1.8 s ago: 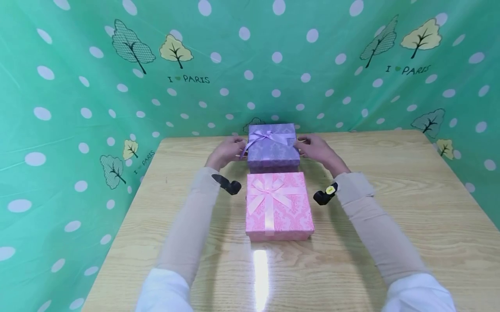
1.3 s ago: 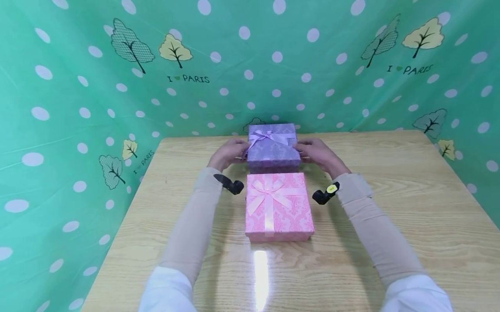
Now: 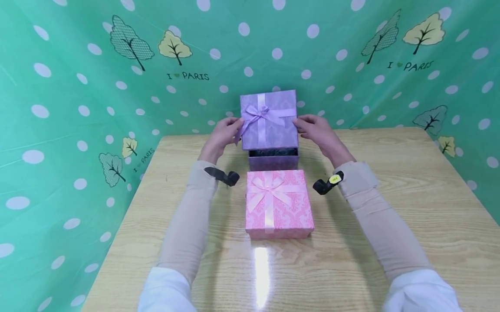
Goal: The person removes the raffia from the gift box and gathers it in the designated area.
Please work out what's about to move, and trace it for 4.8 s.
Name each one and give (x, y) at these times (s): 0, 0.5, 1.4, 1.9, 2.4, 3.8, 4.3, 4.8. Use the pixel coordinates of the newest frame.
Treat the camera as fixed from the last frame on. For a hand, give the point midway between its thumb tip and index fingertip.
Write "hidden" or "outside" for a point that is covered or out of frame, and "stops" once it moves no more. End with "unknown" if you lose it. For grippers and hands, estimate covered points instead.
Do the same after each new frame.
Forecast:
purple gift box lid: (269, 120) (258, 112) (222, 133) (204, 141) (199, 148) (209, 156) (202, 154) (202, 154)
left hand: (240, 119) (227, 115) (192, 129) (177, 140) (172, 148) (178, 156) (176, 155) (193, 137)
right hand: (292, 117) (285, 113) (247, 125) (226, 135) (218, 145) (219, 156) (218, 143) (222, 121)

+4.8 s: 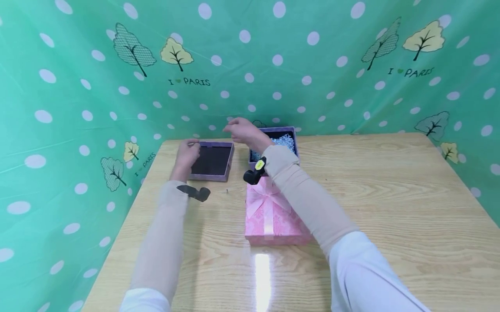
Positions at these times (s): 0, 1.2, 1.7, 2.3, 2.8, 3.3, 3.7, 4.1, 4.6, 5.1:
clump of light blue raffia: (281, 144) (281, 144) (266, 151) (260, 150) (264, 149) (269, 143) (271, 136) (274, 127) (299, 121) (330, 119)
left hand: (193, 142) (246, 149) stops
right hand: (222, 126) (263, 130) (264, 141) (263, 153) (266, 146) (269, 132) (271, 122) (280, 112) (307, 105) (343, 101)

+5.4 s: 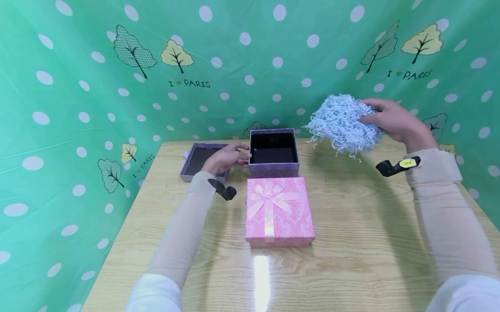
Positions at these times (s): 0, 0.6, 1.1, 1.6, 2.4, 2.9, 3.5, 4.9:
pink gift box lid: (279, 208) (279, 208) (279, 208) (279, 208) (279, 208) (279, 208) (281, 206) (281, 163)
clump of light blue raffia: (344, 125) (348, 148) (345, 158) (350, 159) stops
left hand: (247, 153) (247, 153) (247, 153) (246, 153) (247, 190) (247, 194) (250, 192) (247, 161)
right hand: (357, 107) (356, 133) (351, 146) (352, 139) (308, 179) (302, 193) (304, 192) (308, 154)

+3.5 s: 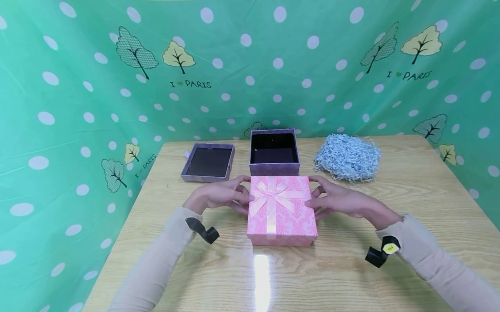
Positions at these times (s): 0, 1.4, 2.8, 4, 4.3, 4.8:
pink gift box lid: (281, 206) (282, 163) (248, 147) (195, 190) (189, 200) (187, 210)
left hand: (251, 191) (248, 161) (213, 145) (166, 186) (163, 195) (161, 204)
right hand: (305, 192) (308, 154) (277, 144) (217, 188) (209, 199) (199, 212)

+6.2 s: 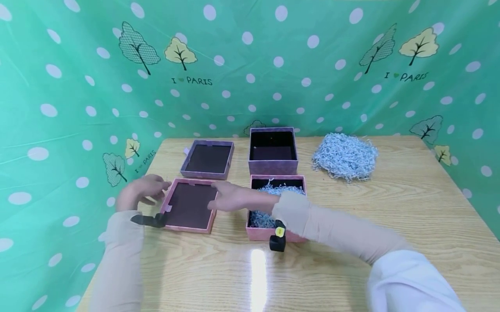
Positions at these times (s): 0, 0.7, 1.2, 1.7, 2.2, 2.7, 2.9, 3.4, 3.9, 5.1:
clump of light blue raffia: (271, 212) (271, 212) (271, 212) (270, 210) (269, 214) (274, 213) (278, 207) (290, 187) (329, 174) (405, 167)
left hand: (165, 188) (232, 181) (248, 186) stops
right hand: (205, 195) (243, 181) (262, 187) (262, 202) (257, 208) (263, 203) (266, 195) (288, 168) (336, 150) (418, 138)

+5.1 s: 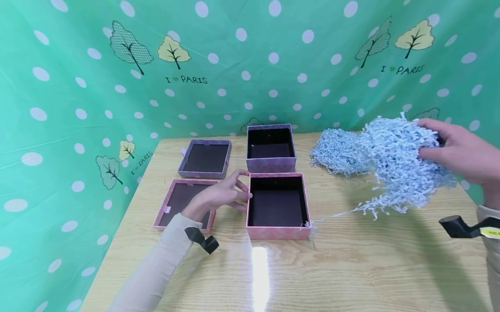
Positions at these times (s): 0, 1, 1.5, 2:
clump of light blue raffia: (403, 162) (398, 177) (382, 208) (381, 218)
right hand: (416, 132) (401, 156) (376, 191) (373, 203)

